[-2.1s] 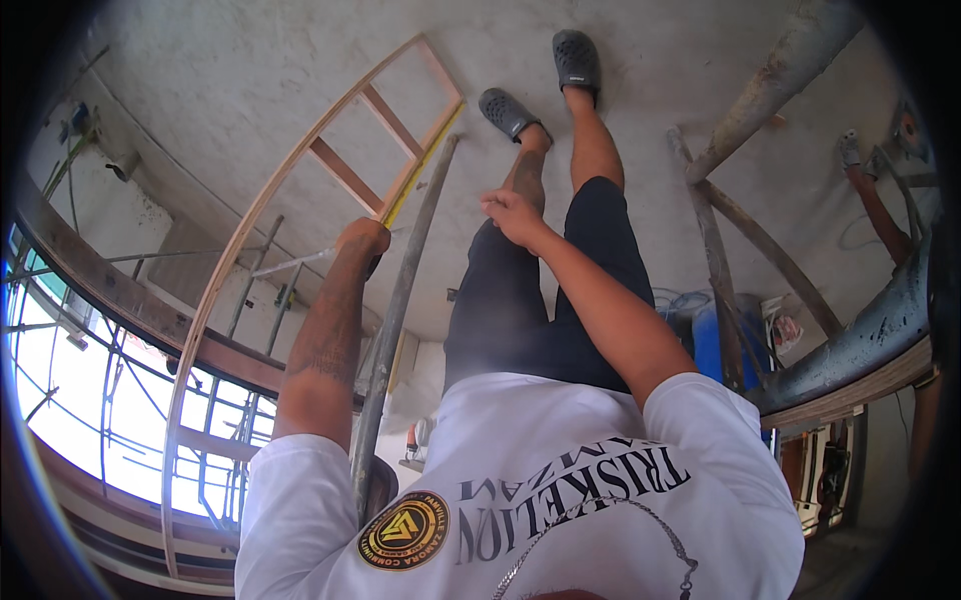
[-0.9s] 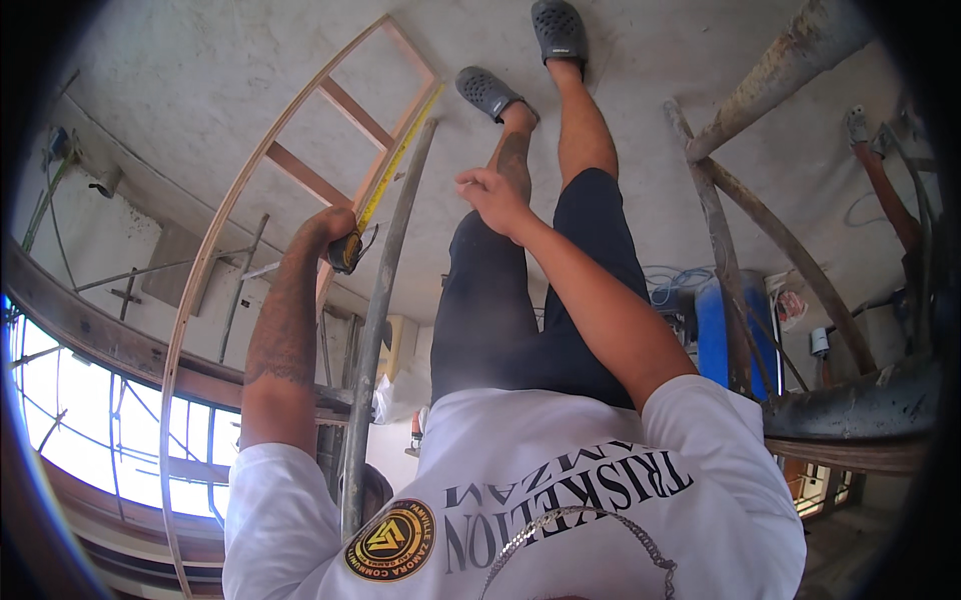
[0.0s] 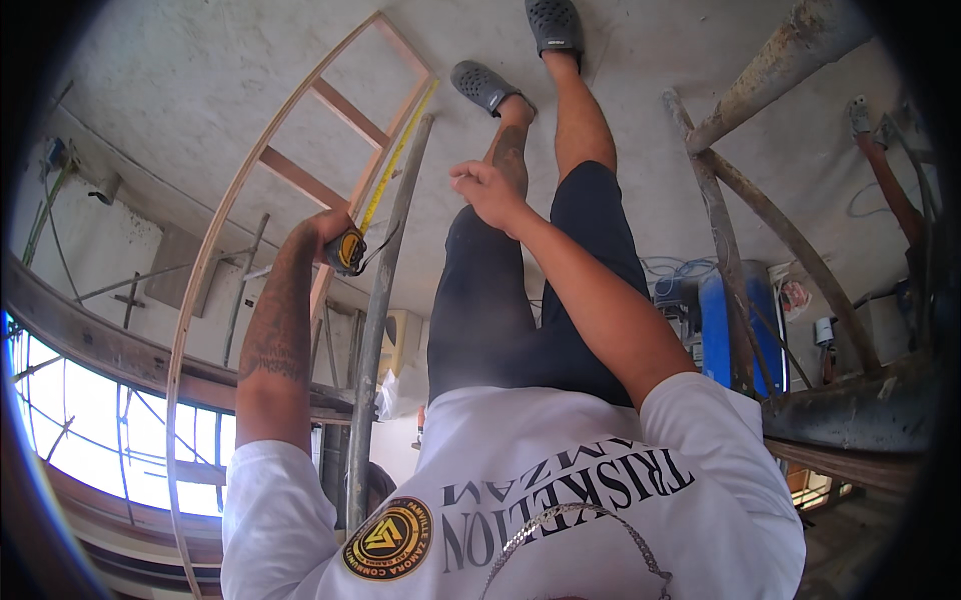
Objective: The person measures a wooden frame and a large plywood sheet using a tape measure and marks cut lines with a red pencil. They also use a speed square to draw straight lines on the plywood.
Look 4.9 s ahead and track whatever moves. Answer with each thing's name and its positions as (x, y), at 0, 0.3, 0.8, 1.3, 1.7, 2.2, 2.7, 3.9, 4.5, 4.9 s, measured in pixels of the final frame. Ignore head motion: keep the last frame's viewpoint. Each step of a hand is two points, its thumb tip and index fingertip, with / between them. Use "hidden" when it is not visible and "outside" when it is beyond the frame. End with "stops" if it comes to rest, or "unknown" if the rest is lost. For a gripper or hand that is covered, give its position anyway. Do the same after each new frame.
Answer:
yellow and black tape measure: (345, 250) (342, 247) (319, 249) (327, 222) (367, 229) (285, 424) hidden hidden hidden hidden
left hand: (360, 230)/(361, 241) (356, 226)/(359, 238) (336, 232)/(340, 242) (344, 206)/(348, 218) (372, 206)/(380, 213) (253, 416)/(273, 403) unknown
right hand: (451, 181)/(449, 175) (448, 177)/(446, 172) (442, 179)/(441, 173) (450, 152)/(449, 146) (475, 197)/(473, 181) outside unknown

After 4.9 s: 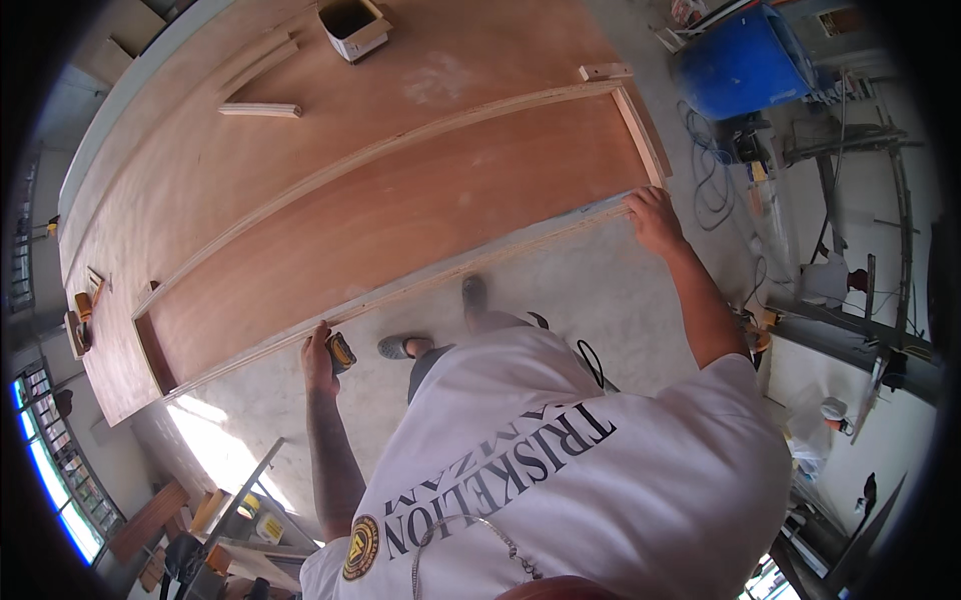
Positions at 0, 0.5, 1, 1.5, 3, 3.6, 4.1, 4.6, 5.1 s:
yellow and black tape measure: (339, 352) (365, 363) (400, 390) hidden hidden hidden hidden hidden hidden
long rectangular wooden frame: (402, 220) (380, 230) (449, 178) stops
left hand: (316, 322)/(327, 328) (351, 332)/(358, 333) (417, 391)/(378, 347) (424, 377)/(369, 331) (517, 337)/(505, 285) (449, 359)/(439, 341) (457, 358)/(445, 355) (492, 368)/(481, 372) (527, 353)/(512, 344)
right hand: (630, 214)/(626, 202) (646, 201)/(638, 167) (427, 344)/(422, 339) (389, 358)/(386, 360) (502, 322)/(499, 297) (546, 383)/(546, 380) (702, 477)/(698, 474) (716, 453)/(711, 453) (709, 471)/(705, 470)

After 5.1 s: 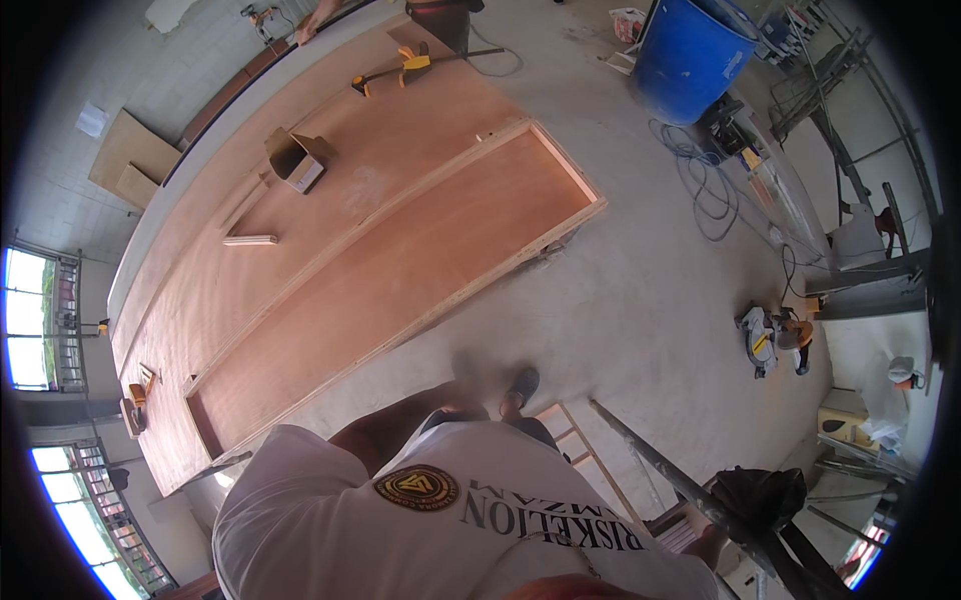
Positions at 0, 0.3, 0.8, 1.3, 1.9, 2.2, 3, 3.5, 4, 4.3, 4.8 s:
yellow and black tape measure: hidden hidden (536, 356) (483, 278) (448, 293) (441, 297) (446, 295) (450, 288) (452, 279) (455, 297) (452, 289)
red carpenter pencil: hidden hidden (604, 365) (632, 199) (616, 171) (613, 166) (604, 183) (608, 177) (615, 166) (650, 164) (640, 160)
left hand: (476, 410)/(465, 403) (499, 379)/(496, 361) (531, 376)/(544, 328) (494, 286)/(489, 271) (455, 287)/(448, 299) (447, 292)/(441, 303) (449, 288)/(446, 298) (455, 282)/(447, 293) (458, 277)/(449, 290) (461, 291)/(452, 305) (458, 284)/(448, 299)
right hand: (735, 507)/(731, 507) (729, 516)/(727, 514) (580, 374)/(574, 368) (611, 219)/(611, 226) (607, 187)/(611, 193) (607, 171)/(612, 181) (576, 178)/(570, 185) (586, 184)/(589, 187) (597, 176)/(598, 177) (621, 158)/(616, 158) (610, 156)/(607, 158)

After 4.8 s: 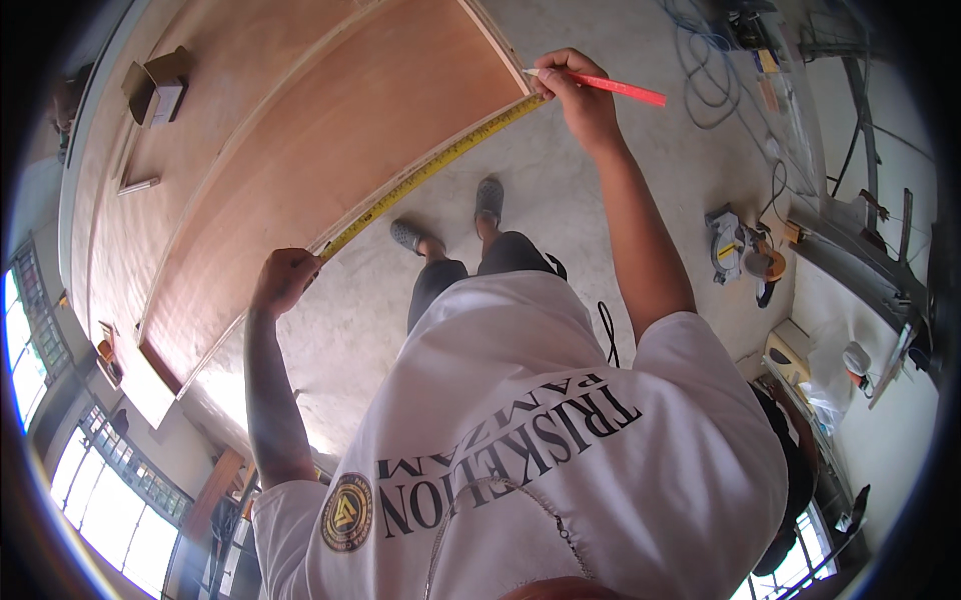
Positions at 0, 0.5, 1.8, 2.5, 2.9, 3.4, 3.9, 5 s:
yellow and black tape measure: (311, 267) (312, 265) (301, 260) (312, 249) (311, 249) (312, 252) (308, 255) (382, 299)
red carpenter pencil: (599, 84) (595, 84) (539, 87) (542, 74) (546, 78) (543, 76) (535, 75) (541, 86)
left hand: (315, 261)/(309, 277) (317, 261)/(311, 276) (306, 254)/(300, 267) (315, 243)/(300, 262) (313, 244)/(298, 261) (312, 246)/(297, 262) (309, 249)/(298, 264) (387, 295)/(384, 303)
right hand: (543, 70)/(537, 70) (541, 71)/(534, 71) (501, 110)/(507, 112) (507, 102)/(513, 106) (507, 106)/(514, 109) (504, 103)/(510, 106) (499, 103)/(507, 105) (502, 112)/(512, 116)

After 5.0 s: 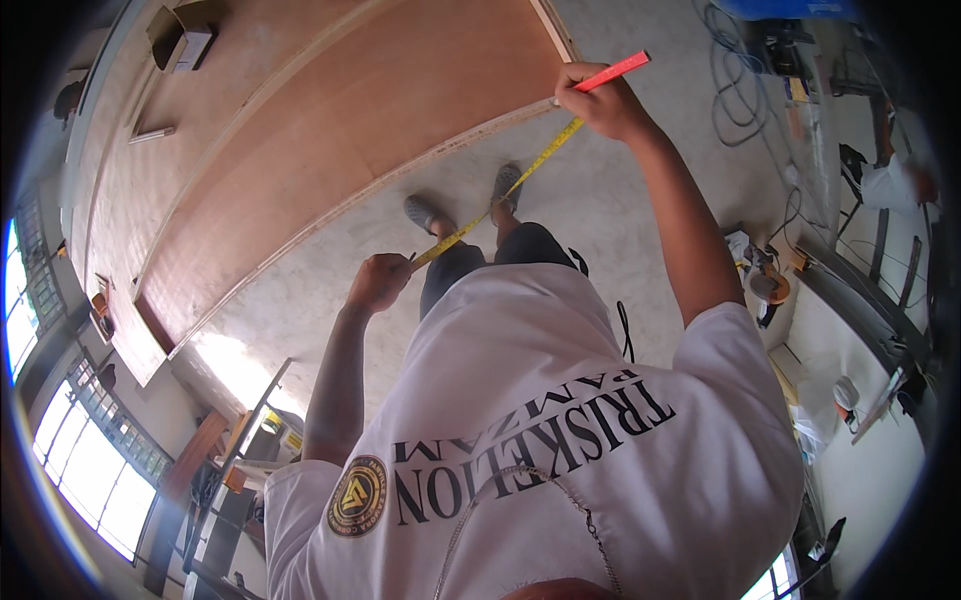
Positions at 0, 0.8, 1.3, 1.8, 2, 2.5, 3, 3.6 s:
yellow and black tape measure: (402, 270) (400, 266) (416, 261) (287, 263) (287, 258) (291, 252) (285, 263) (282, 271)
red carpenter pencil: (605, 76) (604, 79) (710, 210) (668, 120) (596, 69) (577, 83) (599, 96) (580, 91)
left hand: (410, 267)/(404, 276) (407, 262)/(402, 271) (419, 263)/(418, 265) (295, 256)/(293, 266) (292, 255)/(288, 265) (295, 250)/(292, 258) (285, 258)/(286, 264) (283, 269)/(283, 275)
right hand: (563, 95)/(571, 101) (561, 95)/(571, 97) (710, 124)/(703, 111) (634, 109)/(622, 97) (576, 100)/(567, 99) (556, 112)/(560, 111) (561, 111)/(564, 116) (546, 116)/(553, 121)

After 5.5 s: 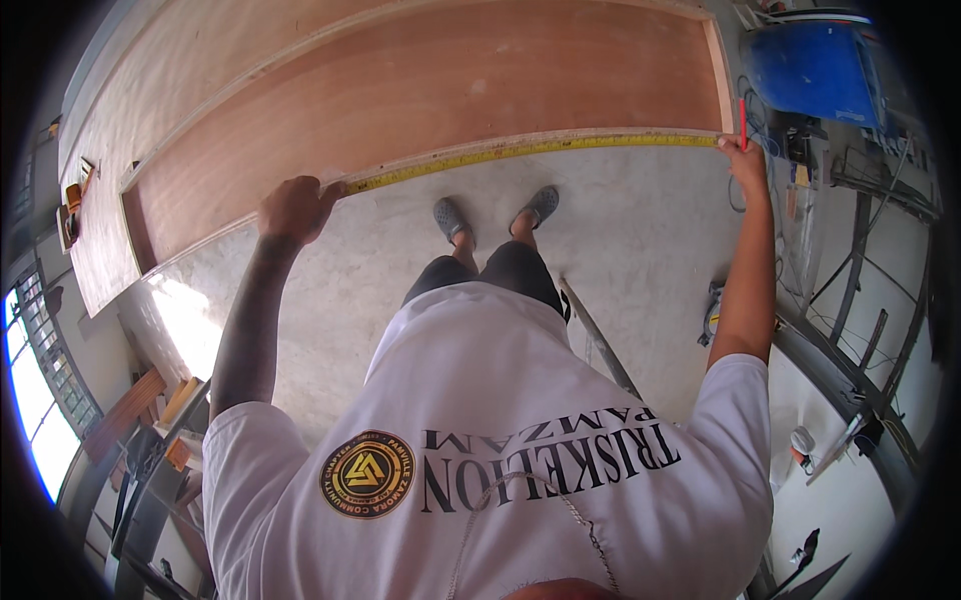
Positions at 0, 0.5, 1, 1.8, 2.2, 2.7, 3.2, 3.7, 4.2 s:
yellow and black tape measure: (327, 195) (329, 195) (331, 194) (345, 179) (330, 212) (560, 291) (658, 285) (725, 282) (736, 225)
red carpenter pencil: (742, 124) (747, 126) (766, 124) (689, 172) (742, 203) (600, 184) (513, 229) (759, 193) (373, 301)
left hand: (341, 184)/(314, 205) (344, 183)/(317, 201) (345, 184)/(317, 197) (359, 170)/(321, 186) (352, 211)/(331, 223) (542, 223)/(526, 146) (493, 226)/(503, 197) (774, 220)/(767, 211) (407, 254)/(394, 250)
right hand: (721, 139)/(719, 140) (728, 142)/(726, 143) (743, 129)/(737, 133) (685, 151)/(675, 148) (735, 173)/(727, 175) (579, 171)/(579, 172) (548, 208)/(549, 202) (734, 220)/(724, 211) (726, 232)/(714, 228)

